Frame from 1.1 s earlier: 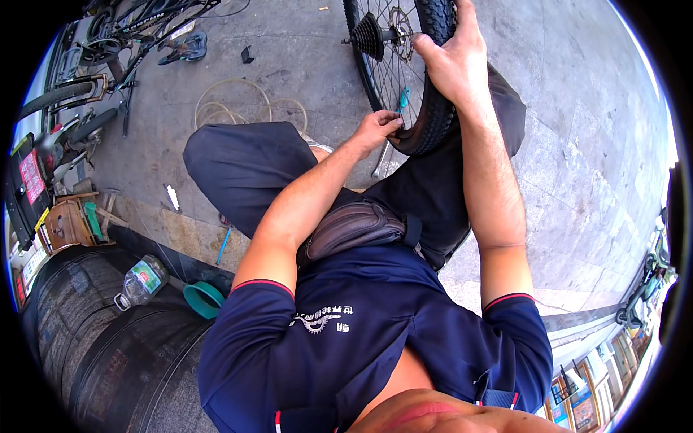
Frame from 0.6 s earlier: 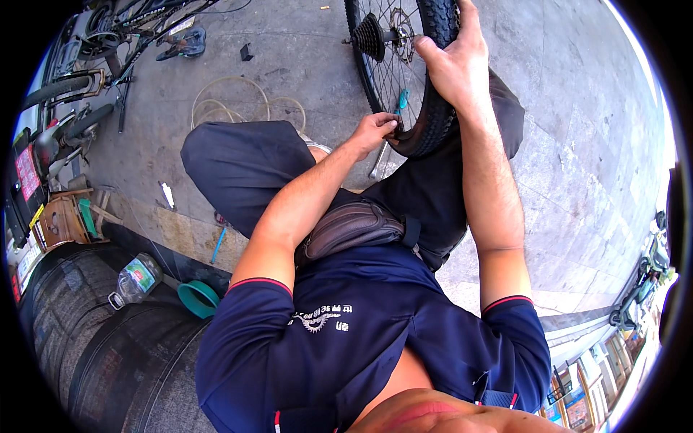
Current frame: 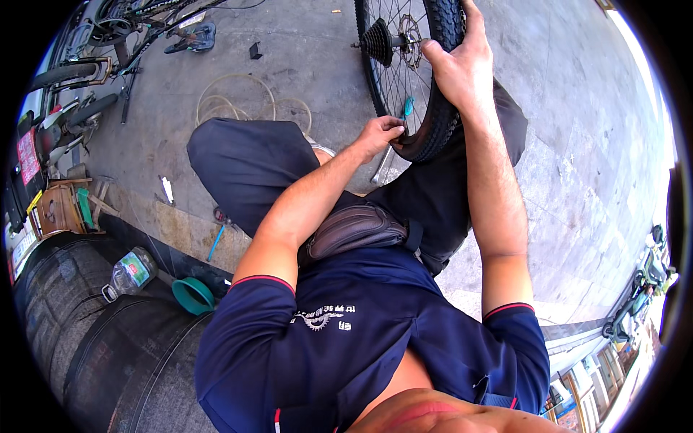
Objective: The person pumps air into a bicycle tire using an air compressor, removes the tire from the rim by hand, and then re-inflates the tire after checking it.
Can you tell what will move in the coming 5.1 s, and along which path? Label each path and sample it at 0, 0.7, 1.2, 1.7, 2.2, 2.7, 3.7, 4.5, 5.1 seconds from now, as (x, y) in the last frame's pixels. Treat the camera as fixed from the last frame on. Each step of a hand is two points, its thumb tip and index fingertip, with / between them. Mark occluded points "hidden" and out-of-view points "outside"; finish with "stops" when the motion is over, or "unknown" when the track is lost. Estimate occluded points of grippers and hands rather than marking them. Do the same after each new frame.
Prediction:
black bicycle wheel: (409, 56) (421, 34) (428, 51) (420, 46) (394, 39) (391, 36) (386, 56) (376, 44) (398, 39)
translucent air hose: (244, 104) (244, 104) (244, 104) (244, 104) (244, 104) (253, 127) (183, 334) (208, 222) (208, 222)
red cordless impact wrench: hidden hidden hidden hidden (239, 156) (239, 156) (239, 156) (239, 153) (261, 173)
left hand: (402, 128)/(404, 126) (395, 125)/(398, 122) (387, 121)/(390, 112) (361, 104)/(362, 93) (282, 139)/(261, 128) (299, 132)/(297, 135) (180, 405)/(178, 397) (239, 151)/(230, 152) (265, 173)/(258, 176)
right hand: (436, 41)/outside (419, 37)/outside (405, 29)/outside (412, 26)/outside (452, 11)/(461, 13) (452, 12)/(463, 9) outside (430, 24)/(444, 15) (468, 26)/(475, 14)

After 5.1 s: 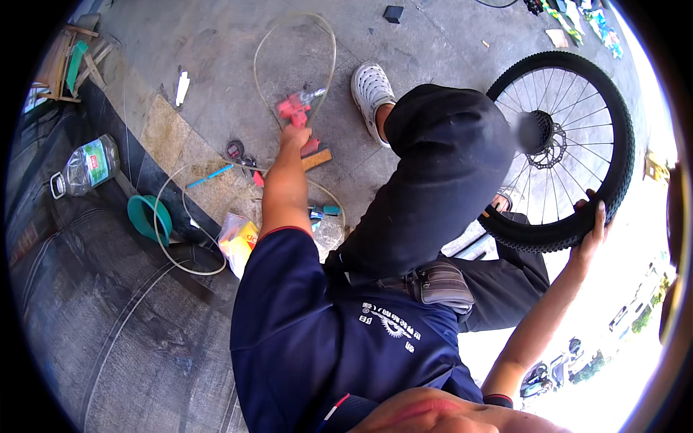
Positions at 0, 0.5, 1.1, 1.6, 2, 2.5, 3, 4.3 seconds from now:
black bicycle wheel: (552, 149) (545, 154) (553, 149) (546, 158) (551, 153) (561, 154) (541, 99) (552, 147)
red cordless impact wrench: (301, 128) (258, 192) (338, 133) (297, 166) (286, 162) hidden hidden hidden
left hand: (307, 131)/(295, 128) (266, 190)/(264, 188) (343, 138)/(335, 139) (304, 160)/(296, 169) (278, 138)/(270, 143) (578, 136)/(566, 92) (585, 57)/(555, 23) (586, 95)/(543, 96)
right hand: (601, 202)/(604, 190) (600, 185)/(605, 179) (595, 208)/(600, 199) (602, 212)/(594, 202) (590, 205)/(592, 197) (549, 177)/(559, 150) (600, 253)/(607, 247) (589, 190)/(630, 196)

